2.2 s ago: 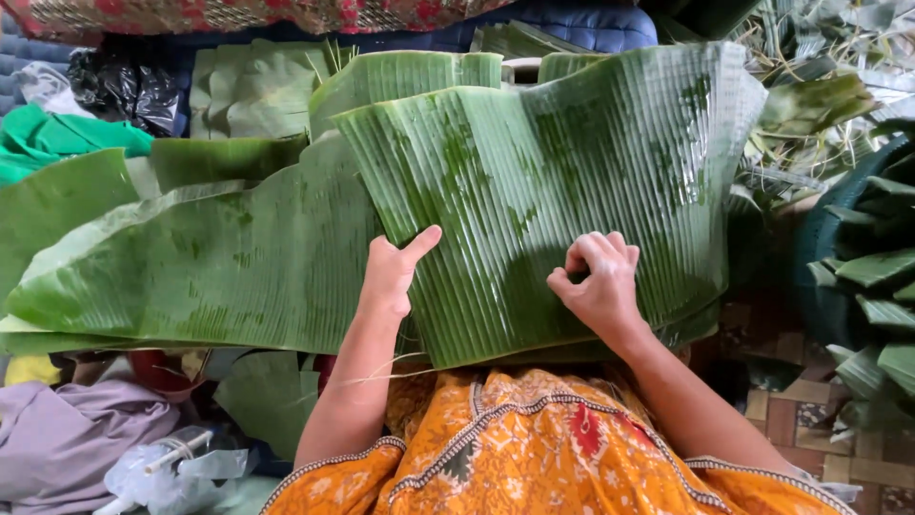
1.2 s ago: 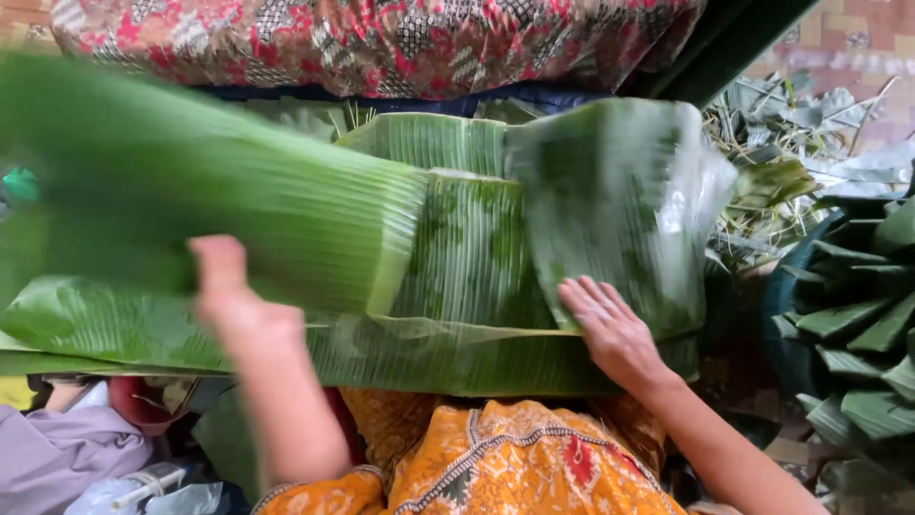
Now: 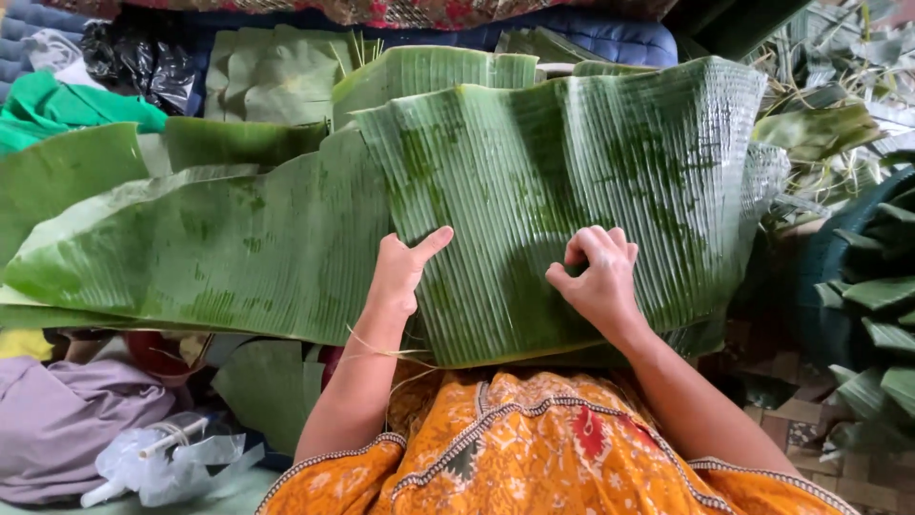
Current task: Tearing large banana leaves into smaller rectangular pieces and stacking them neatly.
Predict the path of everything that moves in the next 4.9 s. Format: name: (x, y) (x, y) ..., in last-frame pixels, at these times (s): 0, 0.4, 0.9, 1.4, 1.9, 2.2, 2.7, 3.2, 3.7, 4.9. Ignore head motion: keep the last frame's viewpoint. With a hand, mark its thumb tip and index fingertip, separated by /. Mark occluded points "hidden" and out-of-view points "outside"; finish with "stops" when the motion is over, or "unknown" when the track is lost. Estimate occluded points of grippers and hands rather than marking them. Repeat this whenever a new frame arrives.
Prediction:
glossy dark green banana leaf: (565, 215) (585, 210) (633, 196) (668, 152) (583, 217) (576, 226) (596, 214) (665, 201) (712, 178) (575, 233)
stack of torn dark green leaf pieces: (424, 226) (443, 237) (340, 194) (375, 186) (416, 181) (434, 194) (467, 217) (374, 181) (356, 172) (491, 221)
left hand: (467, 229)/(431, 239) (459, 235)/(429, 235) (336, 202)/(316, 212) (365, 159)/(349, 171) (480, 214)/(466, 219) (478, 226)/(452, 232) (459, 222)/(446, 221) (370, 192)/(360, 199) (327, 177)/(341, 175) (486, 223)/(477, 223)
right hand: (554, 270)/(573, 264) (540, 265)/(562, 264) (566, 293)/(551, 244) (639, 280)/(640, 232) (486, 360)/(468, 310) (580, 277)/(594, 272) (567, 266)/(583, 259) (586, 308)/(582, 257) (698, 300)/(705, 260) (581, 268)/(604, 273)

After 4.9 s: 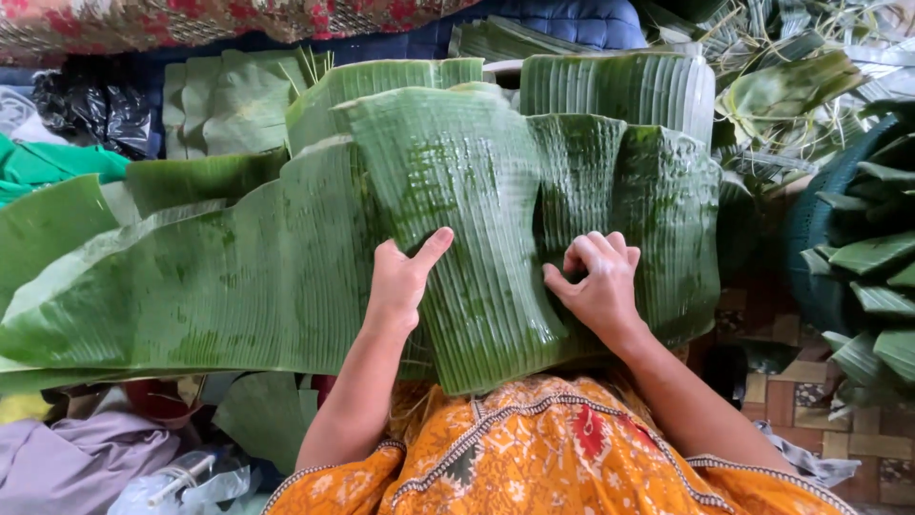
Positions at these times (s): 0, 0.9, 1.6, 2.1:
glossy dark green banana leaf: (536, 236) (674, 167) (516, 237) (499, 238)
stack of torn dark green leaf pieces: (450, 236) (295, 181) (461, 128) (438, 165)
left hand: (444, 240)/(438, 239) (251, 189)/(269, 207) (473, 230)/(457, 235) (452, 235)/(438, 233)
right hand: (549, 268)/(571, 271) (678, 272)/(682, 229) (533, 305)/(529, 282) (568, 246)/(577, 224)

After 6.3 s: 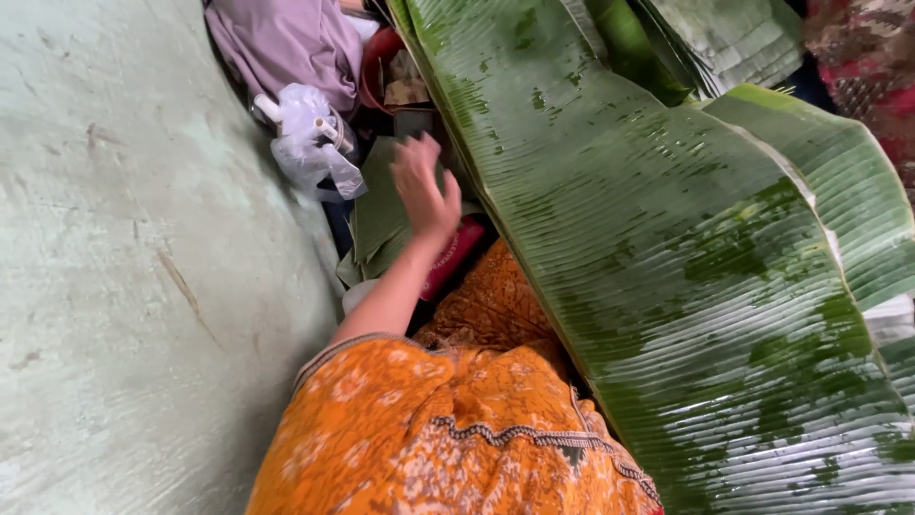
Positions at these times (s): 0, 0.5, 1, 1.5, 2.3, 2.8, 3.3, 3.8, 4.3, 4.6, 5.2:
long banana leaf with pale underside: (665, 243) (665, 243) (665, 243) (665, 243) (665, 243) (665, 243) (665, 243) (665, 243) (609, 227) (602, 235) (627, 231)
left hand: (456, 179)/(434, 147) (459, 252)/(471, 230) (477, 259)/(491, 238) (495, 261)/(502, 235) (472, 195)/(469, 201) (435, 140)/(390, 86) (437, 134)/(384, 93) (442, 139)/(389, 103) (478, 162)/(486, 124) (481, 166)/(483, 138) (476, 110)/(478, 98)

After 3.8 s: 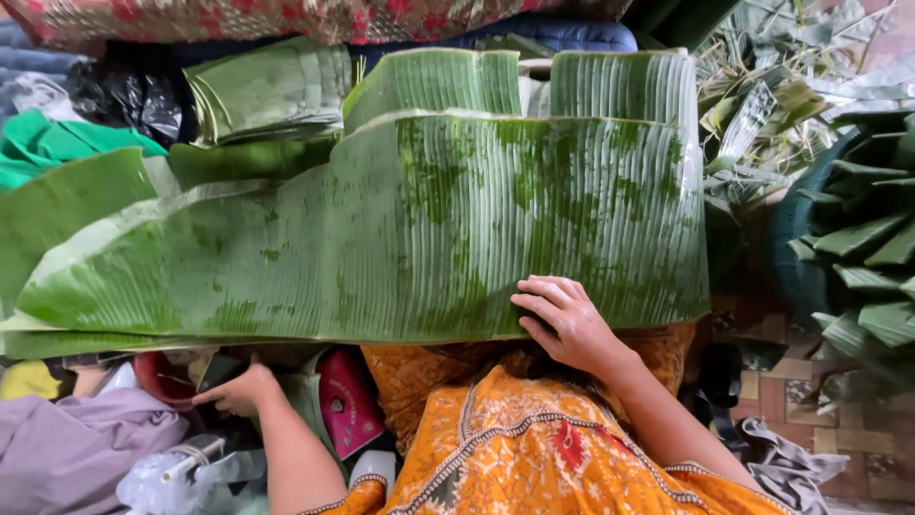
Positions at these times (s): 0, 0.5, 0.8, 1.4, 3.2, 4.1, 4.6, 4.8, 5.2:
long banana leaf with pale underside: (400, 236) (386, 242) (402, 237) (410, 212) (870, 191) (547, 219) (527, 213) (521, 204) (523, 203)
left hand: (252, 354)/(191, 400) (261, 360)/(225, 346) (276, 345)/(251, 336) (215, 341)/(211, 330) (726, 319)/(741, 295) (320, 252)/(316, 257) (320, 254)/(320, 265) (308, 260)/(303, 262) (291, 268)/(272, 268)
right hand: (521, 316)/(514, 299) (671, 290)/(681, 301) (692, 299)/(691, 312) (726, 278)/(706, 282) outside (444, 293)/(448, 285) (346, 247)/(357, 238) (344, 224)/(328, 198) (364, 182)/(355, 149)

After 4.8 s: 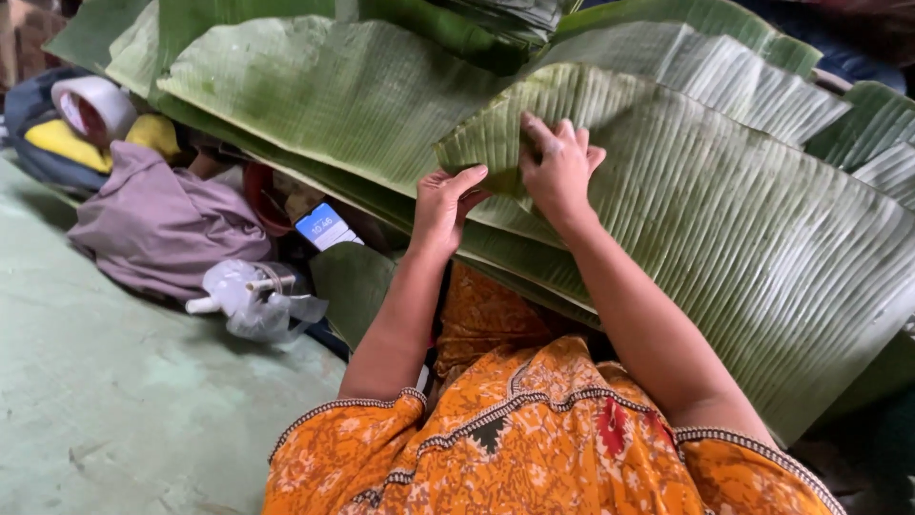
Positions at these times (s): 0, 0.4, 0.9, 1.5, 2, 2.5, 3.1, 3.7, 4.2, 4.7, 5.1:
long banana leaf with pale underside: (693, 222) (691, 223) (697, 220) (724, 231) (739, 250) (809, 290) (801, 285) (753, 260) (760, 266) (839, 324) (910, 285)
stack of torn pale green leaf pieces: hidden hidden hidden hidden hidden (555, 126) (484, 83) (562, 140) (636, 194) (567, 113) (640, 217)
left hand: (488, 169)/(479, 168) (459, 168)/(439, 159) (552, 108)/(502, 81) (570, 135)/(565, 130) (593, 151)/(572, 145) (544, 113)/(516, 103) (461, 59)/(437, 66) (636, 182)/(578, 164) (654, 180)/(603, 175) (545, 42)/(501, 56) (630, 176)/(578, 176)
right hand: (521, 152)/(523, 120) (588, 120)/(600, 81) (672, 243)/(685, 255) (647, 205)/(658, 216) (639, 202)/(656, 221) (616, 273)/(648, 224) (642, 290)/(654, 254) (635, 256)/(647, 254) (660, 252)/(673, 259) (658, 325)/(705, 290) (748, 274)/(763, 241)

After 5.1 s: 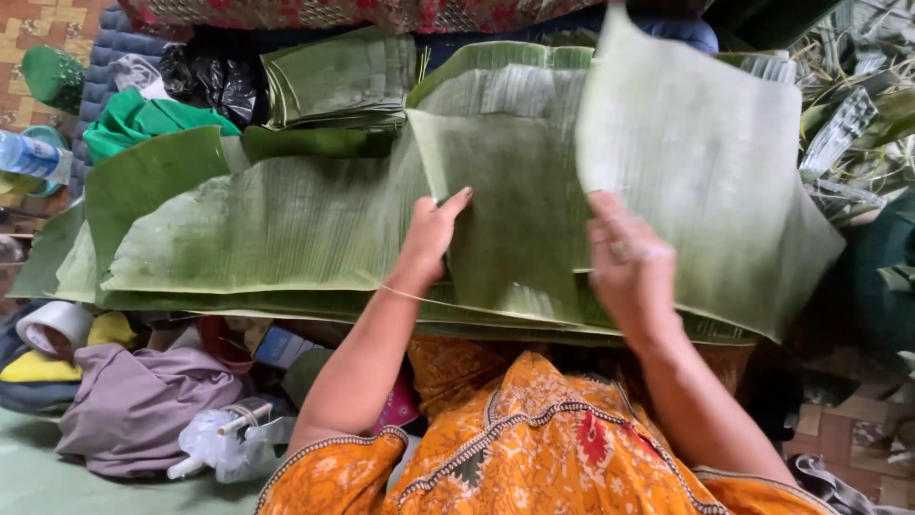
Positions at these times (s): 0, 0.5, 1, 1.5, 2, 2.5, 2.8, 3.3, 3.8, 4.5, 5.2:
long banana leaf with pale underside: (701, 186) (628, 200) (645, 204) (675, 205) (662, 201) (626, 230) (628, 226) (697, 231) (725, 218) (627, 243) (647, 222)
stack of torn pale green leaf pieces: (508, 215) (463, 205) (498, 207) (421, 201) (474, 197) (465, 199) (472, 186) (489, 222) (420, 149) (473, 195) (511, 217)
left hand: (474, 187)/(448, 202) (520, 197)/(463, 201) (508, 195)/(469, 200) (399, 164)/(372, 180) (445, 175)/(455, 199) (526, 217)/(479, 221) (516, 218)/(495, 230) (469, 189)/(447, 202) (415, 150)/(378, 171) (534, 220)/(479, 221) (516, 193)/(473, 211)
right hand: (593, 227)/(585, 198) (578, 246)/(586, 239) (583, 238)/(598, 241) (571, 284)/(563, 251) (545, 317)/(542, 270) (591, 271)/(600, 270) (596, 271)/(611, 271) (577, 326)/(585, 270) (630, 308)/(638, 267) (617, 274)/(630, 276) (609, 293)/(599, 265)

